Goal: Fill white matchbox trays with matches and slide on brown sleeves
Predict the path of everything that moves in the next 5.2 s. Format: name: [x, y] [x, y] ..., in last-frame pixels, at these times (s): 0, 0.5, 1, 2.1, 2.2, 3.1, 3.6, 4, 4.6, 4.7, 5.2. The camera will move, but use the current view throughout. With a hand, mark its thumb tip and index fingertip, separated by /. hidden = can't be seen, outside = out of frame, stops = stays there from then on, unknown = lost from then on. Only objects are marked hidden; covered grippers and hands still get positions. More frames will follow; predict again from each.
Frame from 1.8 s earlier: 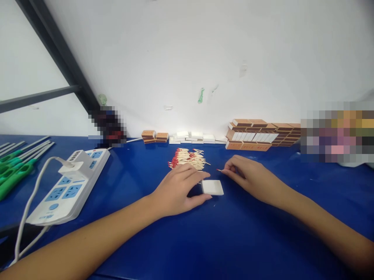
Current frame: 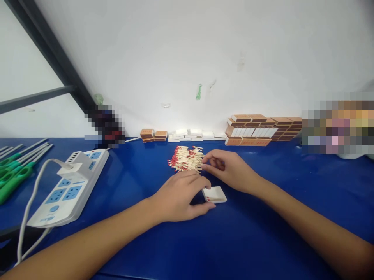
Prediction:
white matchbox tray: [214, 194] [217, 201] [216, 200] [215, 199] [215, 198] [215, 196] [212, 190] [209, 184] [207, 179] [208, 180] [209, 185]
red-tipped match: [214, 199] [215, 206] [214, 204] [212, 203] [212, 202] [213, 201] [210, 196] [210, 189] hidden hidden hidden
small bunch of matches: hidden hidden hidden [197, 152] [197, 152] [199, 152] [198, 153] [206, 162] [222, 162] [222, 161] [209, 182]
left hand: [214, 207]/[209, 191] [216, 214]/[211, 197] [215, 211]/[209, 194] [215, 211]/[215, 188] [214, 211]/[216, 188] [214, 208]/[215, 185] [212, 202]/[211, 179] [210, 194]/[208, 172] [207, 189]/[206, 165] [208, 190]/[206, 165] [209, 194]/[210, 168]
right hand: [202, 165]/[204, 165] [204, 146]/[205, 149] [201, 150]/[200, 151] [195, 155]/[201, 154] [194, 153]/[202, 154] [201, 155]/[206, 155] [204, 157]/[210, 158] [208, 162]/[215, 166] [222, 162]/[228, 166] [223, 163]/[228, 167] [217, 184]/[212, 187]

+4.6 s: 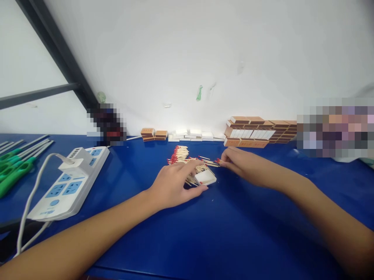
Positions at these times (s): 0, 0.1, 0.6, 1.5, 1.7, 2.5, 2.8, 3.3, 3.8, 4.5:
white matchbox tray: [205, 177] [206, 178] [207, 183] [210, 185] [211, 189] [211, 185] [209, 180] [207, 176] [210, 184] [210, 185]
small bunch of matches: [220, 162] [220, 160] [207, 180] hidden hidden hidden hidden hidden hidden hidden
small bunch of matches: hidden hidden hidden [207, 162] [210, 162] [213, 164] [219, 157] [216, 166] [209, 181] [210, 183]
left hand: [205, 187]/[204, 164] [206, 187]/[205, 164] [207, 192]/[208, 167] [209, 196]/[211, 170] [210, 199]/[212, 174] [209, 195]/[210, 169] [208, 188]/[207, 164] [205, 185]/[203, 161] [210, 193]/[210, 168] [209, 194]/[210, 169]
right hand: [221, 161]/[226, 166] [221, 162]/[226, 167] [214, 183]/[210, 185] [213, 166]/[216, 171] [216, 163]/[219, 165] [216, 161]/[219, 164] [223, 157]/[227, 160] [221, 164]/[225, 170] [213, 181]/[215, 184] [214, 181]/[215, 186]

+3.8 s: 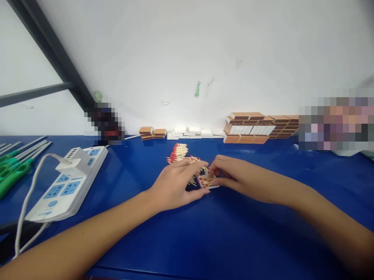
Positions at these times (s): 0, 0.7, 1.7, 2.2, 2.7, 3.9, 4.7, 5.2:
white matchbox tray: [209, 182] [209, 183] [210, 183] [210, 185] [211, 183] [211, 185] stops
small bunch of matches: hidden hidden hidden hidden hidden hidden [209, 165] [218, 163]
left hand: [209, 192]/[208, 166] [209, 192]/[209, 167] [210, 193]/[211, 167] [210, 193]/[211, 163] [208, 192]/[207, 154] [210, 194]/[211, 162] [210, 197]/[214, 166] [209, 194]/[212, 164]
right hand: [213, 179]/[214, 182] [213, 180]/[215, 184] [209, 180]/[211, 181] [206, 180]/[208, 184] [210, 177]/[211, 179] [211, 175]/[216, 179] [211, 166]/[217, 170] [222, 163]/[226, 169]

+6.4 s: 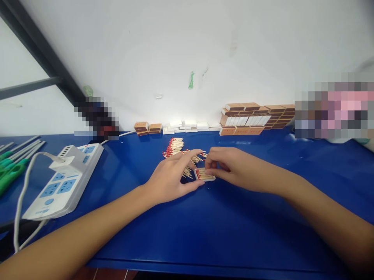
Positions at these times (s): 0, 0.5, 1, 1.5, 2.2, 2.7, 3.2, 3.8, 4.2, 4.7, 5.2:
small bunch of matches: hidden [210, 158] [211, 155] [206, 171] [204, 172] hidden hidden hidden hidden hidden hidden
small bunch of matches: hidden hidden hidden hidden hidden [205, 159] [207, 161] [207, 161] [205, 171] [205, 173] [204, 176]
right hand: [207, 170]/[210, 174] [215, 158]/[220, 159] [214, 157]/[220, 161] [208, 170]/[212, 172] [206, 170]/[212, 174] [212, 161]/[214, 161] [211, 161]/[217, 165] [213, 162]/[218, 164] [211, 170]/[214, 172] [208, 174]/[211, 175] [206, 177]/[206, 178]

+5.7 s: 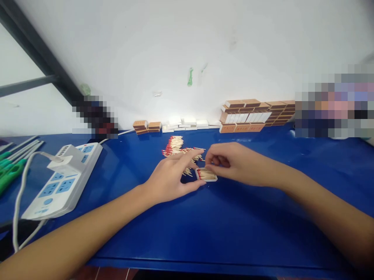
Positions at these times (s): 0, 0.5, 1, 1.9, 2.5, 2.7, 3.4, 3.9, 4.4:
small bunch of matches: hidden hidden hidden [203, 156] [200, 155] [200, 155] [204, 148] hidden hidden
right hand: [209, 166]/[213, 168] [220, 172]/[221, 170] [209, 165]/[214, 168] [207, 156]/[212, 160] [204, 154]/[204, 154] [204, 153]/[206, 156] [209, 150]/[212, 155] [211, 158]/[214, 161] [216, 158]/[219, 161]

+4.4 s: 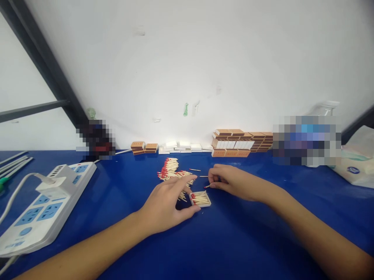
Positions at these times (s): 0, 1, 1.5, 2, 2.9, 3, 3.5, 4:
white matchbox tray: [200, 199] [202, 200] [201, 200] [200, 195] [201, 196] [203, 198] [198, 189] [201, 197]
red-tipped match: [195, 170] [195, 170] [195, 170] [195, 170] [195, 170] [196, 172] [201, 180] hidden
left hand: [198, 208]/[198, 176] [199, 209]/[200, 178] [198, 209]/[199, 180] [197, 203]/[197, 175] [199, 203]/[197, 176] [200, 205]/[199, 178] [195, 196]/[191, 172] [199, 204]/[198, 177]
right hand: [211, 183]/[214, 186] [205, 175]/[205, 174] [206, 175]/[208, 178] [204, 171]/[197, 173] [201, 173]/[200, 172] [200, 174]/[200, 174] [206, 176]/[207, 181] [206, 174]/[205, 178]

